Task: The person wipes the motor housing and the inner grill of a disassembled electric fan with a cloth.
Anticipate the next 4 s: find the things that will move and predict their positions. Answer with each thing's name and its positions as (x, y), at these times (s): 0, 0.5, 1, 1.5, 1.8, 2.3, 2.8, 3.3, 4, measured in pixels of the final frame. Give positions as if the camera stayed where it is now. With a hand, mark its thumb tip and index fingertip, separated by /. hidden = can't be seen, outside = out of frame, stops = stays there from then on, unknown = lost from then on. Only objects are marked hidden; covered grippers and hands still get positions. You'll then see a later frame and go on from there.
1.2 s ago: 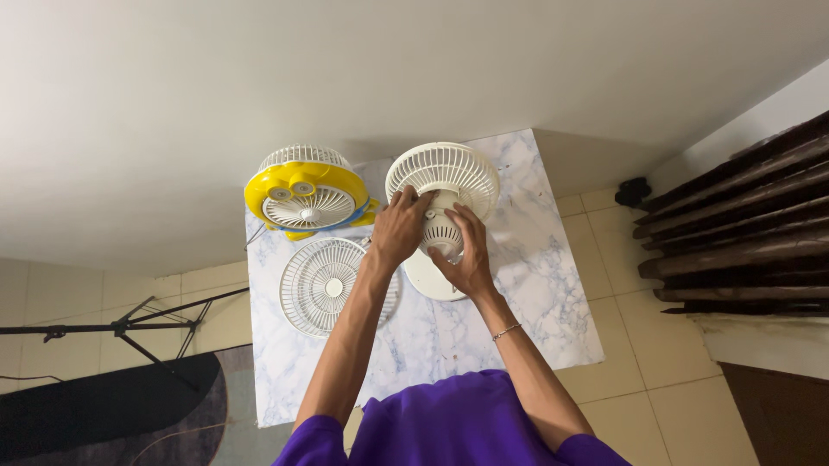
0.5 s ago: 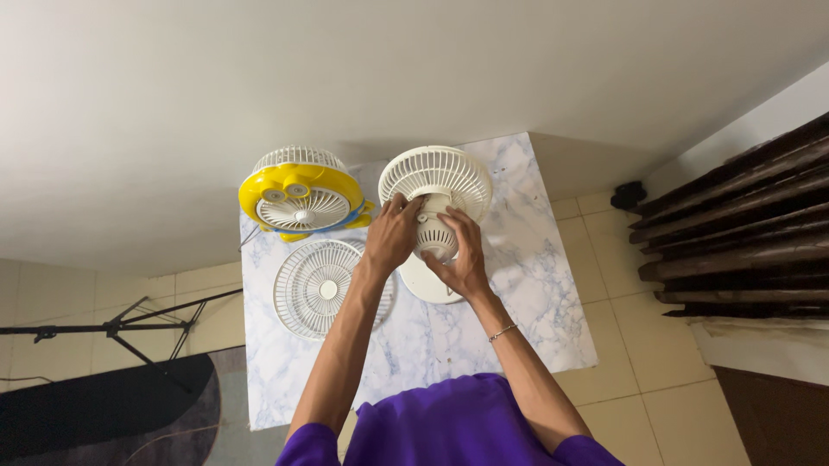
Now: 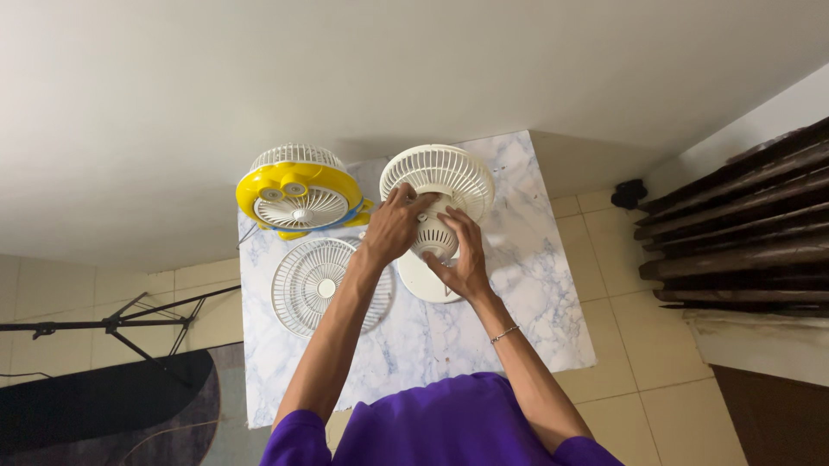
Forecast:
brown checked cloth: (425, 203) (437, 202) (421, 203) (436, 202) (431, 205) (424, 209) (418, 214) (411, 248) (422, 262)
left hand: (417, 217)/(435, 195) (421, 209)/(444, 196) (407, 215)/(426, 196) (421, 212)/(444, 194) (422, 204)/(445, 190) (410, 207)/(431, 187) (411, 220)/(421, 193) (409, 226)/(419, 200) (408, 238)/(408, 217)

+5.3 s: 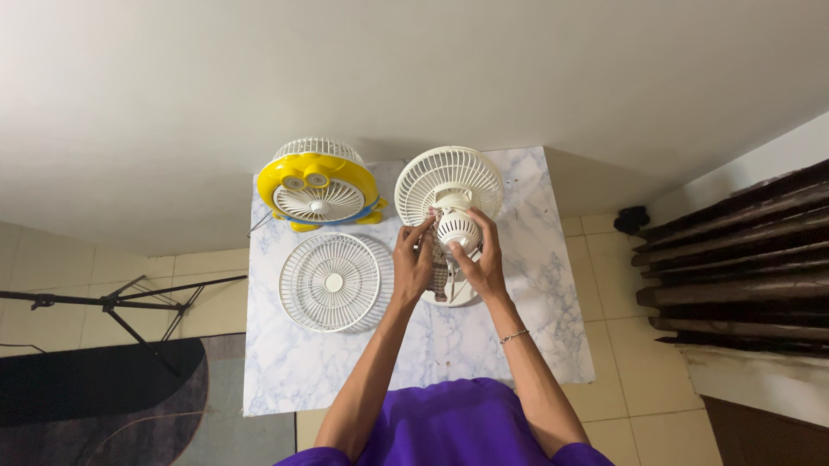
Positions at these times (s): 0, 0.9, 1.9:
brown checked cloth: (434, 263) (432, 259) (429, 223)
left hand: (428, 236)/(432, 219) (430, 220)/(433, 206) (425, 213)/(433, 203)

